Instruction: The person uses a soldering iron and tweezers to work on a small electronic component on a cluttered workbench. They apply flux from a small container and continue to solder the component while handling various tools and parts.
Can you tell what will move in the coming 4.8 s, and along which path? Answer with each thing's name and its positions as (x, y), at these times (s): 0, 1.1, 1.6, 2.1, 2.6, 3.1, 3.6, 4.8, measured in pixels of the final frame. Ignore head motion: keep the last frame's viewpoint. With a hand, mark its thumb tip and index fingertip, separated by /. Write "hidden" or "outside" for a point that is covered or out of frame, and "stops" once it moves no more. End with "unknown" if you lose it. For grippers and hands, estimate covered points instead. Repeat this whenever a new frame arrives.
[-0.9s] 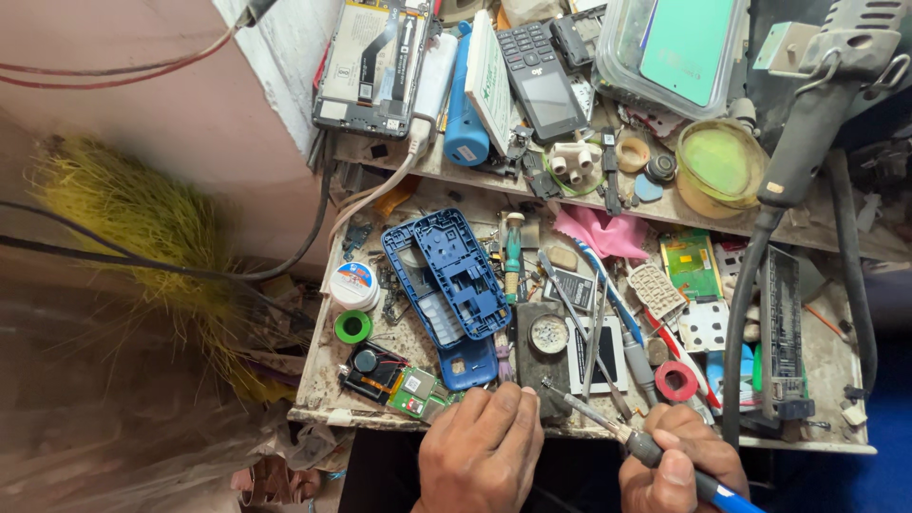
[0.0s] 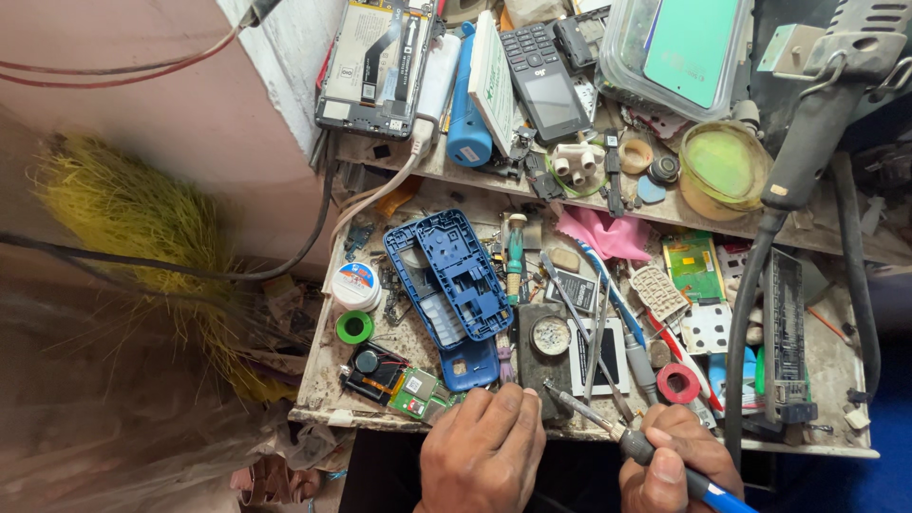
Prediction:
blue-handled soldering iron: (650, 453) (654, 452) (696, 438) (663, 440) (677, 442) (675, 441) (670, 430) (652, 409)
left hand: (535, 409)/(532, 390) (537, 408)/(531, 389) (549, 418)/(546, 406) (576, 455)/(574, 441) (573, 454)/(571, 443) (560, 444)/(557, 432) (548, 437)/(547, 426) (517, 402)/(492, 350)
right hand: (669, 454)/(664, 437) (681, 452)/(671, 439) (666, 461)/(702, 424) (598, 461)/(637, 421) (600, 455)/(647, 420) (597, 449)/(647, 417) (597, 439)/(642, 414) (608, 399)/(630, 387)

